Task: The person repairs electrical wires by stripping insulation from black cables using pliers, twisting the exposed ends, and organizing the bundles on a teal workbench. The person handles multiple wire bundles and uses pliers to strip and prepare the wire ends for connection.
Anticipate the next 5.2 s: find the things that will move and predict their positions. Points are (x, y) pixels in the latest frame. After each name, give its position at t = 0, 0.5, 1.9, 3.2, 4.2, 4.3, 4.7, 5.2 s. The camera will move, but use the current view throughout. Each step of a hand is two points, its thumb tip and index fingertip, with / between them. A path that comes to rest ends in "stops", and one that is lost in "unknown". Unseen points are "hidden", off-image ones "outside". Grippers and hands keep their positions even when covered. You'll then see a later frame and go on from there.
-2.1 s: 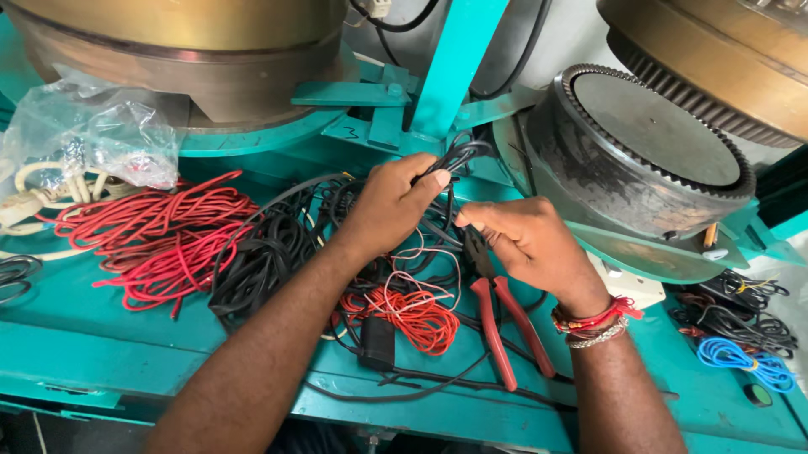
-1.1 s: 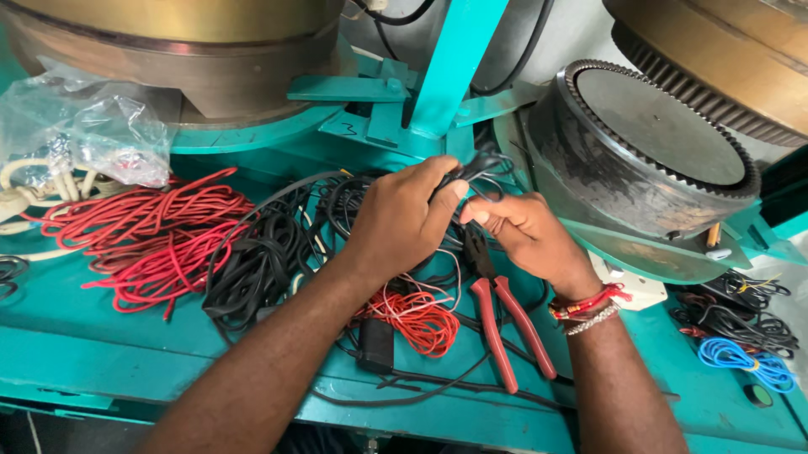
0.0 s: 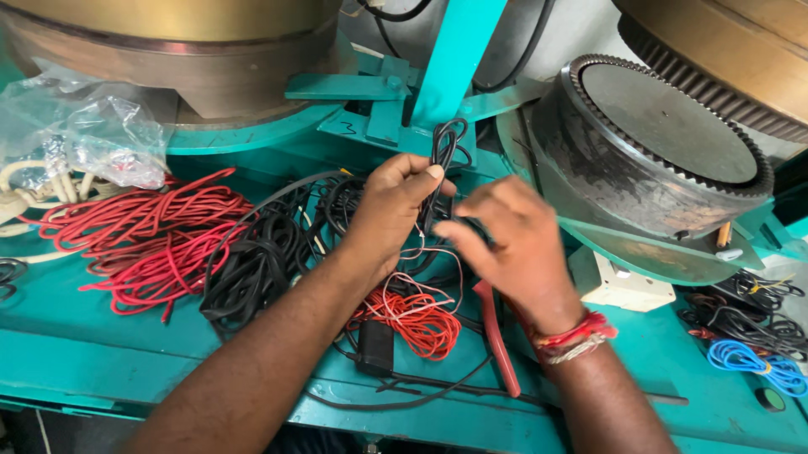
small looped black cable bundle: (437, 174) (440, 176) (458, 187) (444, 198) (459, 215) (463, 218) (448, 207) (438, 208)
left hand: (437, 169)/(443, 172) (442, 173)/(446, 172) (450, 188)/(453, 177) (437, 178)/(437, 181) (458, 222)/(457, 215) (459, 225)/(457, 210) (446, 202)/(439, 200) (444, 191)/(437, 189)
right hand: (438, 233)/(463, 213) (454, 198)/(461, 206) (494, 179)/(482, 189) (456, 211)/(457, 201) (474, 198)/(473, 193) (472, 199)/(471, 196) (486, 183)/(494, 182) (449, 210)/(450, 189)

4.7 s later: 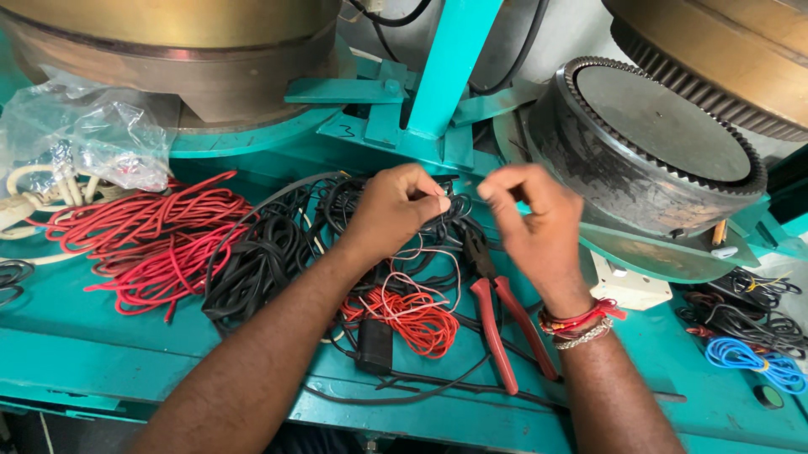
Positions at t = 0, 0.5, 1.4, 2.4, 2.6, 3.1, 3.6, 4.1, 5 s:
left hand: (445, 203)/(438, 201) (443, 192)/(436, 190) (445, 196)/(445, 192) (436, 193)/(431, 190) (436, 193)/(430, 190) (442, 195)/(436, 193) (443, 193)/(438, 193) (426, 189)/(421, 187) (450, 189)/(437, 216)
right hand: (484, 184)/(492, 182) (448, 210)/(448, 190) (455, 205)/(457, 195) (454, 205)/(457, 196) (452, 206)/(458, 197) (452, 208)/(454, 198) (460, 206)/(463, 201) (469, 205)/(474, 206) (468, 202)/(473, 207)

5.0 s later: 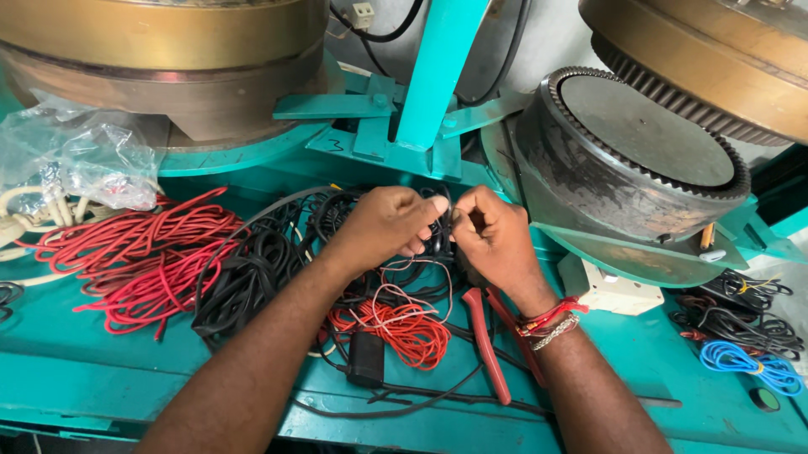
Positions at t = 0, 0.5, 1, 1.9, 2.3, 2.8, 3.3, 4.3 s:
small looped black cable bundle: (443, 224) (437, 214) (429, 233) (444, 236) (438, 234) (434, 235) (432, 238) (440, 240)
left hand: (438, 201)/(428, 227) (423, 195)/(429, 214) (427, 211)/(428, 213) (443, 228)/(444, 221) (427, 216)/(430, 214) (425, 219)/(424, 219) (425, 226)/(419, 229) (435, 234)/(434, 232)
right hand: (457, 213)/(463, 217) (458, 211)/(461, 215) (440, 245)/(446, 237) (453, 225)/(456, 217) (451, 221)/(458, 216) (439, 229)/(447, 220) (439, 235)/(447, 227) (447, 225)/(450, 224)

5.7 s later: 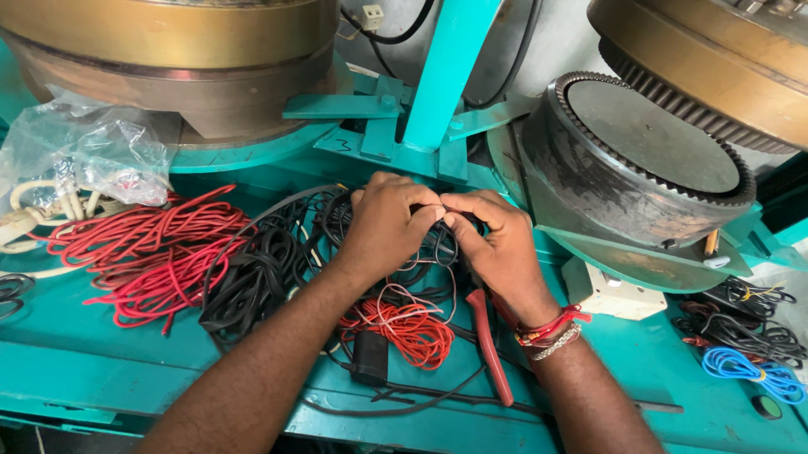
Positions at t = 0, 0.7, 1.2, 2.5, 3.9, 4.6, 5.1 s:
small looped black cable bundle: (442, 231) (446, 232) (442, 233) (439, 234) (418, 249) (439, 226) (388, 181)
left hand: (437, 213)/(435, 215) (443, 219)/(436, 214) (435, 216)/(435, 220) (430, 221)/(432, 223) (391, 286)/(393, 283) (442, 251)/(431, 218) (398, 195)/(385, 167)
right hand: (450, 219)/(445, 200) (453, 216)/(448, 212) (449, 214)/(457, 208) (449, 227)/(452, 219) (442, 231)/(439, 233) (472, 200)/(470, 189) (447, 246)/(457, 245)

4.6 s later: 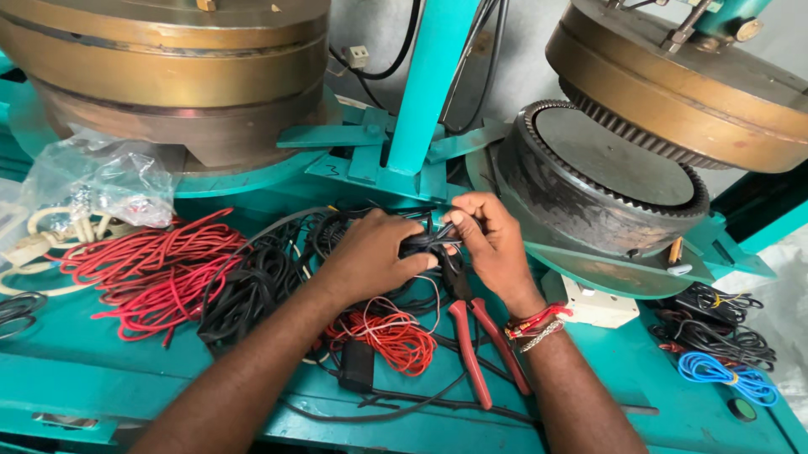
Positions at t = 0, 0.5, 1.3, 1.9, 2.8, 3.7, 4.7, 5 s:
small looped black cable bundle: (427, 240) (379, 199) (390, 206) (383, 214) (400, 221) (390, 200) (416, 211) (418, 204)
red-handled pliers: (467, 305) (467, 305) (489, 303) (446, 235) (409, 251) (419, 265) (427, 251) (430, 246)
left hand: (429, 262)/(420, 233) (388, 212)/(377, 187) (383, 204)/(382, 201) (379, 201)/(378, 200) (389, 217)/(396, 216) (376, 195)/(372, 195) (404, 215)/(407, 221) (404, 218)/(406, 221)
right hand: (456, 215)/(454, 205) (433, 257)/(444, 256) (499, 330)/(488, 321) (452, 280)/(432, 265) (395, 298)/(428, 264) (437, 307)/(411, 282) (445, 284)/(419, 249) (438, 282)/(416, 252)

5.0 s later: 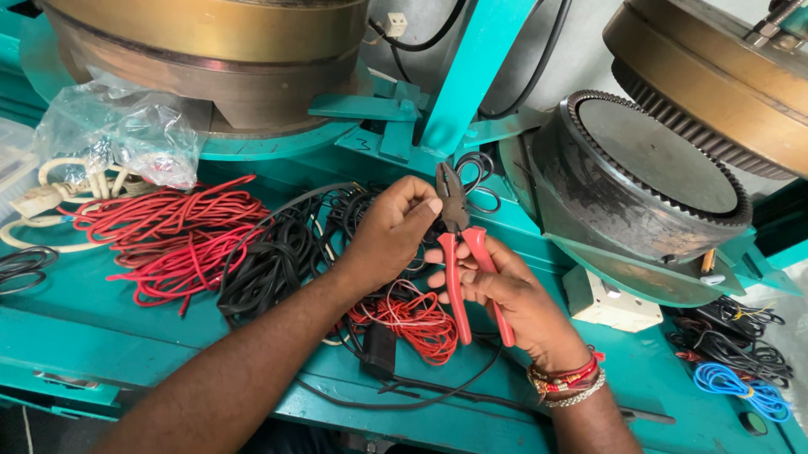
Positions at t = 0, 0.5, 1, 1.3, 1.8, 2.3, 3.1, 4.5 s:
small looped black cable bundle: (452, 192) (455, 195) (467, 202) (469, 207) (475, 202) (465, 210) (467, 178) (434, 172)
red-handled pliers: (461, 237) (460, 246) (469, 251) (470, 257) (473, 248) (462, 242) (452, 221) (443, 211)
left hand: (436, 205)/(436, 209) (440, 216)/(430, 215) (446, 229)/(432, 222) (448, 235)/(437, 230) (461, 242)/(432, 232) (479, 255)/(462, 233) (474, 261)/(466, 226) (401, 158)/(405, 195)
right hand: (469, 276)/(445, 242) (450, 270)/(442, 248) (446, 270)/(446, 267) (443, 267)/(445, 267) (446, 250)/(449, 267) (445, 260)/(440, 234) (432, 246)/(426, 232) (431, 233)/(430, 253)

